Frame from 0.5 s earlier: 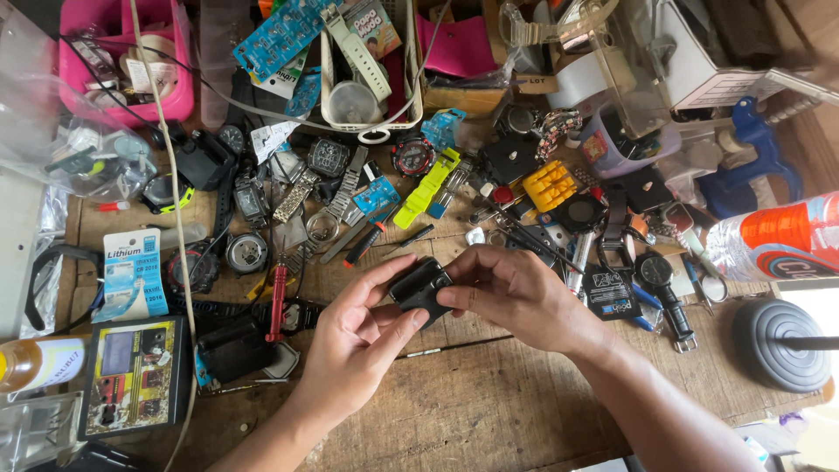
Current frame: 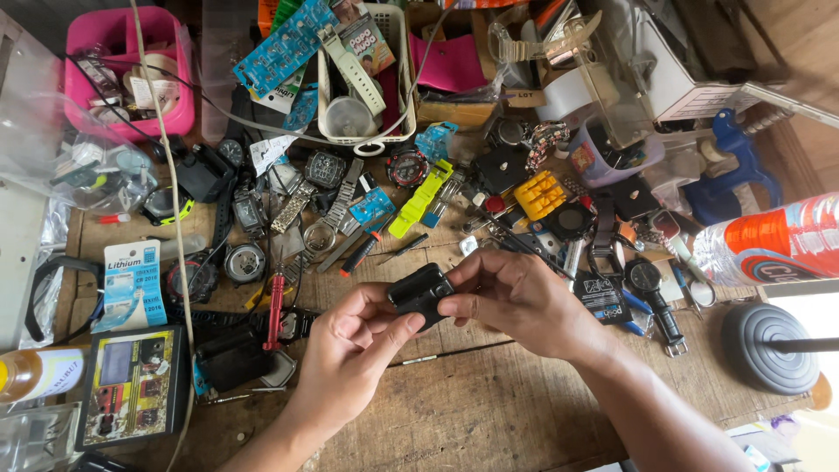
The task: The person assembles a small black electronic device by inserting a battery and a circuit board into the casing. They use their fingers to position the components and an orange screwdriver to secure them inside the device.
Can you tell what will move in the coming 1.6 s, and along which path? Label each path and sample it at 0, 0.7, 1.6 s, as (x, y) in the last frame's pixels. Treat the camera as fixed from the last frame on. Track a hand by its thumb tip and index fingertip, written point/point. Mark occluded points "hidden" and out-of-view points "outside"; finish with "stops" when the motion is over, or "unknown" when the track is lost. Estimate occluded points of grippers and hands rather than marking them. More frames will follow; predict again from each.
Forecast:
small black electronic device: (421, 295) (416, 303) (698, 197)
left hand: (418, 324)/(409, 312) (407, 319)/(397, 323) (417, 325)/(429, 318)
right hand: (444, 311)/(451, 293) (439, 319)/(450, 324) (740, 192)/(742, 176)

